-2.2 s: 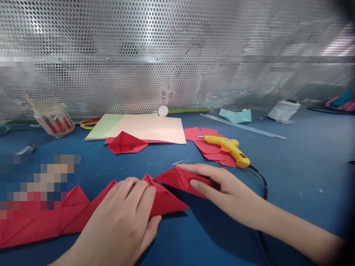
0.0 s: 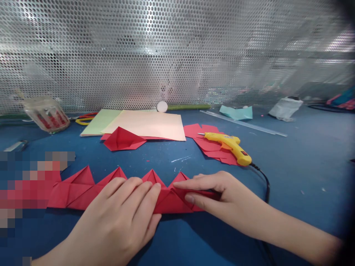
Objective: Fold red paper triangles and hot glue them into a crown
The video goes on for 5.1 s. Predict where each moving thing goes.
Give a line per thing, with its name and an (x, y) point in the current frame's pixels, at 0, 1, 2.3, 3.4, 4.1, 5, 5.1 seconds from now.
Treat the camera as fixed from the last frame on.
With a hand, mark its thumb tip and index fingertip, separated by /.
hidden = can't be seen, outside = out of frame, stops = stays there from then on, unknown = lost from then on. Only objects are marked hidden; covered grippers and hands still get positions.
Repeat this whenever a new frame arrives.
red paper crown strip: (92, 194) (97, 188) (96, 187) (97, 193) (94, 200) (91, 203) (90, 204)
left hand: (157, 207)/(159, 190) (157, 204)/(160, 190) (151, 217)/(166, 206) (165, 214)/(163, 228) (159, 211)/(155, 227) (160, 213)/(157, 231) (162, 215)/(157, 236)
right hand: (186, 196)/(168, 189) (188, 202)/(166, 197) (185, 220)/(164, 228) (175, 212)/(176, 218) (181, 210)/(185, 228) (179, 213)/(168, 221) (180, 216)/(169, 228)

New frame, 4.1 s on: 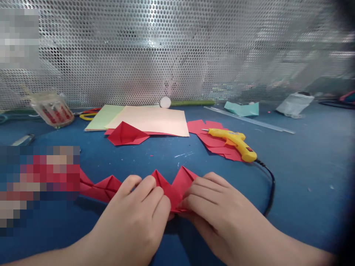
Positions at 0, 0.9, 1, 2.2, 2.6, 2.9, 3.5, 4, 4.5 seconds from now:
red paper crown strip: (100, 191) (97, 193) (96, 194) (96, 191) (98, 188) (94, 196) (100, 194) (105, 189) (108, 187)
folded red paper triangle: (183, 185) (182, 182) (182, 183) (180, 191) (180, 191) (181, 193) (183, 196) (182, 198) (183, 199)
left hand: (163, 203)/(159, 218) (164, 204)/(161, 221) (167, 206)/(161, 227) (166, 190)/(158, 211) (167, 186)/(166, 194) (173, 195)/(165, 202) (181, 212)/(167, 208) (184, 214)/(161, 220) (184, 218)/(163, 223)
right hand: (185, 203)/(189, 220) (184, 205)/(172, 212) (185, 208)/(173, 218) (181, 208)/(180, 215) (183, 194)/(166, 193) (187, 191)/(163, 194) (185, 197)/(163, 194) (188, 201)/(167, 202) (187, 203)/(172, 206)

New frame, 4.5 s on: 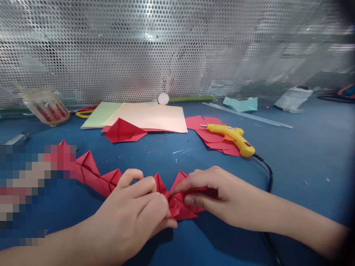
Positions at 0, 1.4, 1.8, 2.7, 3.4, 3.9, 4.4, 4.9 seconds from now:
red paper crown strip: (103, 184) (105, 188) (106, 191) hidden hidden (107, 180) (107, 177) (109, 174)
folded red paper triangle: (181, 195) (182, 198) (181, 200) (181, 204) (181, 204) (181, 198) (181, 197) (182, 195)
left hand: (180, 213)/(161, 218) (162, 235)/(163, 241) (154, 232)/(165, 244) unknown
right hand: (184, 198)/(169, 202) (180, 215)/(194, 229) (178, 209)/(197, 227) (180, 211)/(203, 229) (182, 199)/(197, 218) (181, 207)/(198, 223) (184, 210)/(186, 228) (180, 206)/(197, 229)

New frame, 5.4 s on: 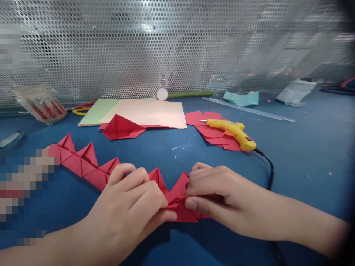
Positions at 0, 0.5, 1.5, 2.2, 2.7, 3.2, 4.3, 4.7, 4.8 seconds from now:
red paper crown strip: (104, 176) (103, 177) (101, 182) (108, 175) (102, 200) (104, 186) (110, 238) (135, 241) (146, 220)
folded red paper triangle: (181, 193) (180, 194) (180, 187) (185, 185) (190, 185) (187, 185) (187, 166) (179, 168) (178, 165)
left hand: (174, 205)/(159, 216) (173, 201)/(158, 212) (165, 203)/(165, 214) (163, 208)/(164, 215) (168, 223)/(165, 228) (169, 218)/(167, 220) unknown
right hand: (179, 204)/(208, 221) (175, 209)/(191, 230) (183, 203)/(182, 217) (184, 207)/(181, 222) (189, 211)/(176, 224) (178, 217)/(175, 227) (181, 207)/(168, 201) (183, 200)/(165, 199) (183, 203)/(163, 200)

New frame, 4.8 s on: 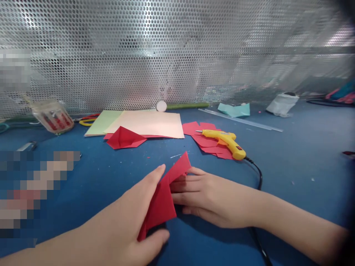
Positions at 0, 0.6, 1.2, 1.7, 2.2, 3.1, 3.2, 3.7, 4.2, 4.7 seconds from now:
red paper crown strip: (149, 220) (149, 208) stops
yellow hot glue gun: (227, 139) (228, 140) (234, 127) (202, 160) (203, 165) (197, 176) (197, 175) (201, 160) (212, 173) (218, 138)
left hand: (167, 219)/(168, 167) (158, 197)/(161, 169) (156, 192)/(159, 169) (157, 193)/(161, 170) (157, 194)/(160, 170) (157, 196)/(161, 169) (157, 196)/(161, 169) (156, 195)/(160, 169) (157, 193)/(160, 168) (156, 198)/(160, 171)
right hand: (181, 206)/(164, 204) (228, 149)/(234, 145) (235, 141)/(234, 143) (202, 169)/(204, 166) (199, 168)/(204, 168) (196, 174)/(195, 170) (197, 174)/(194, 170) (202, 161)/(202, 163) (206, 168)/(213, 168) (213, 152)/(220, 149)

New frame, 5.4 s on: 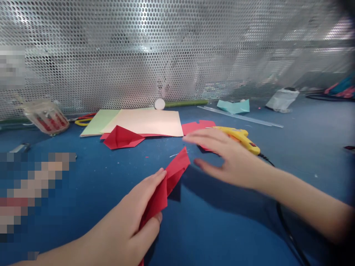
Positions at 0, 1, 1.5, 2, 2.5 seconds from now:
red paper crown strip: (151, 210) (177, 237) (178, 240) stops
folded red paper triangle: (176, 168) (196, 200) (200, 199) (194, 201) (194, 201)
left hand: (156, 207)/(164, 173) (175, 238)/(186, 188) (168, 242)/(182, 209) (168, 239)/(185, 214) (167, 237)/(184, 216)
right hand: (197, 155)/(188, 138) (194, 197)/(181, 197) (218, 214)/(178, 192) (184, 198)/(167, 175) (182, 195)/(166, 174)

